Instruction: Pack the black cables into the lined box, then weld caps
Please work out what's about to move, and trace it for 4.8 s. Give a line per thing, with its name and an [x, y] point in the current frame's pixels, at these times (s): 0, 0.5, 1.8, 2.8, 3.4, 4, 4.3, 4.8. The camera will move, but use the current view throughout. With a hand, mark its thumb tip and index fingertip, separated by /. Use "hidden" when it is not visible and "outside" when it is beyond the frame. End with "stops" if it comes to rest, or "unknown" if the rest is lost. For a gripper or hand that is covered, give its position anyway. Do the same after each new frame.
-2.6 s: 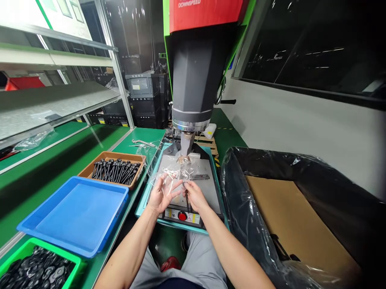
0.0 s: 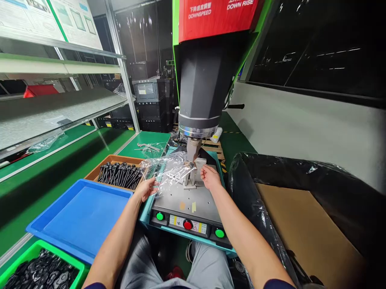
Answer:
clear plastic film sheet: [168, 171] [184, 172] [189, 178] [189, 180] [192, 178] [185, 178] stops
left hand: [155, 177]/[156, 181] [173, 166]/[175, 163] [193, 174]/[191, 165] [193, 173]/[192, 163] [191, 169]/[189, 163] [157, 220]/[148, 212] [159, 215]/[153, 208] [158, 216]/[153, 207]
right hand: [201, 165]/[204, 165] [200, 166]/[206, 165] [201, 170]/[207, 166] [210, 178]/[212, 178] [212, 183]/[214, 181] [219, 230]/[233, 220] stops

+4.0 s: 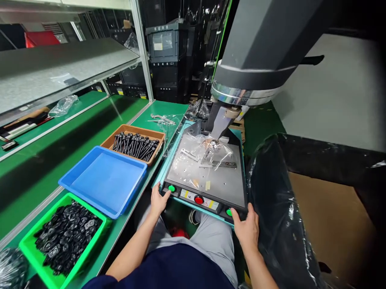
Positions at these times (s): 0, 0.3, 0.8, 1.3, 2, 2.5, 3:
left hand: [169, 191]/[161, 182] [171, 187]/[165, 180] [170, 188]/[166, 179] [169, 184]/[166, 177] [183, 169]/[178, 165] [184, 173]/[184, 176] [181, 174]/[180, 174]
right hand: [233, 210]/[249, 203] [233, 211]/[248, 202] [232, 211]/[250, 203] [232, 211]/[249, 203] [209, 171]/[208, 166] [213, 156]/[209, 154] [214, 140]/[215, 139]

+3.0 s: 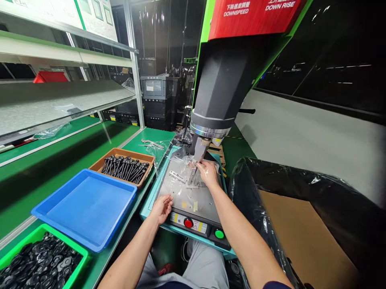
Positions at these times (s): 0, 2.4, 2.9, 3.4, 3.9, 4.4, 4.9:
clear plastic film sheet: [183, 175] [192, 175] stops
black cable with round head: [195, 171] hidden hidden hidden [163, 228] [168, 224] [203, 239]
small black cap: hidden hidden hidden [120, 224] [160, 218] [166, 220] [197, 215]
left hand: [170, 195]/[170, 195] [73, 216]/[74, 215] [54, 262]/[55, 256] [119, 230]/[122, 220] [157, 223]/[160, 220] [163, 220]/[162, 218] [179, 218]/[178, 215]

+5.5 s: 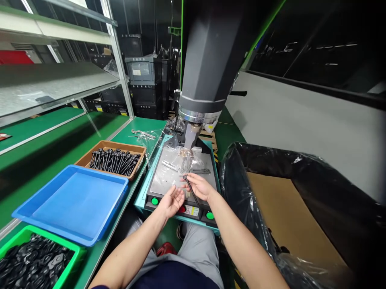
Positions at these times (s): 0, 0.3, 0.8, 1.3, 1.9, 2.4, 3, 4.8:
clear plastic film sheet: [183, 165] [176, 165] [173, 167] [174, 167] [175, 165] [169, 163] [179, 160] [181, 161]
black cable with round head: [192, 192] [194, 171] [188, 155] [188, 157] [187, 160] [187, 160] hidden hidden
left hand: [175, 185]/[179, 188] [171, 187]/[168, 184] [172, 186]/[169, 185] [169, 185]/[169, 185] [161, 184]/[158, 185] [145, 175]/[142, 174] [168, 153]/[166, 153] unknown
right hand: [187, 177]/[185, 175] [190, 161]/[190, 156] [186, 154]/[187, 149] [187, 152]/[188, 151] [213, 159]/[203, 158] [206, 157]/[203, 157] [202, 145]/[199, 143] [228, 184]/[224, 185]

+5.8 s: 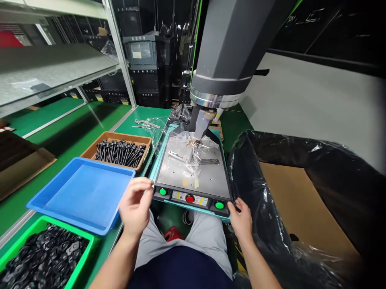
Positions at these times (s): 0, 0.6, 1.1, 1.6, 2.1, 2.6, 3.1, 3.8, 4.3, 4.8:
clear plastic film sheet: [190, 153] [190, 153] [190, 153] [190, 153] [191, 151] [186, 153] [185, 152] [182, 146] [187, 157] [183, 157]
black cable with round head: hidden hidden hidden hidden hidden [200, 144] [199, 144] [203, 146] [202, 143] [203, 203]
left hand: [150, 189]/[149, 185] [161, 189]/[156, 182] [160, 192]/[157, 187] [168, 187]/[167, 182] [182, 174]/[187, 179] [177, 174]/[176, 172] [173, 171]/[173, 169] [167, 165]/[168, 161] [177, 172]/[176, 171] [179, 181]/[179, 185]
right hand: [229, 201]/[236, 198] [221, 203]/[231, 197] [222, 204]/[230, 197] unknown

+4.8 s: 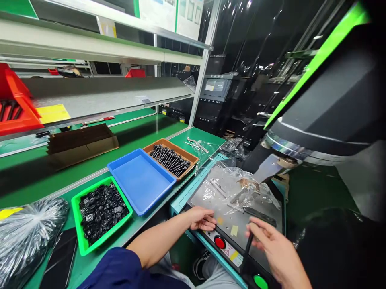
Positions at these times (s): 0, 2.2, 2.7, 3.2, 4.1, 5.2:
black cable with round head: [247, 250] [161, 191] stops
black cable with round head: hidden hidden [238, 266] [204, 220] [215, 233] [243, 240]
small black cap: hidden hidden [189, 205] [194, 215] [210, 224] [255, 227]
left hand: [216, 212]/[214, 216] [129, 193]/[132, 192] [192, 211]/[191, 200] [196, 224]/[197, 211] [214, 229]/[218, 217] [213, 206]/[209, 203]

